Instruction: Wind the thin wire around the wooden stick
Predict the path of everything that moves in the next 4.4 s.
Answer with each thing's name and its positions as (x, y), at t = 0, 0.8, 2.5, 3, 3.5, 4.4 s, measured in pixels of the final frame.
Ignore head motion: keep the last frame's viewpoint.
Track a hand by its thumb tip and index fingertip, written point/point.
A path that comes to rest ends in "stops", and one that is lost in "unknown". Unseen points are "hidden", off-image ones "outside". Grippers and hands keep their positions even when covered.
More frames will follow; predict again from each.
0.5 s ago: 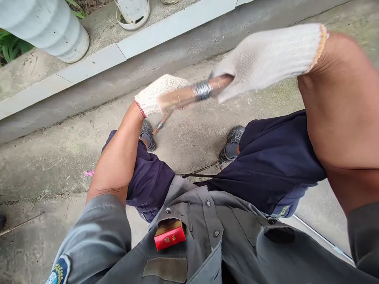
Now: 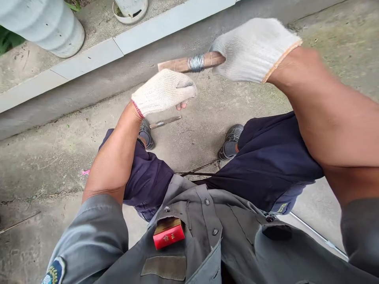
thick wooden stick with wire coil: (210, 60) (218, 72) hidden (222, 64) (218, 67) (208, 72)
thin metal wire: (196, 63) (203, 73) hidden (201, 70) (206, 93) (185, 72)
small wooden wire spool stick: (165, 121) (173, 113) hidden (213, 94) (215, 100) (221, 113)
right hand: (216, 68)/(223, 64) (216, 95)/(224, 86) unknown

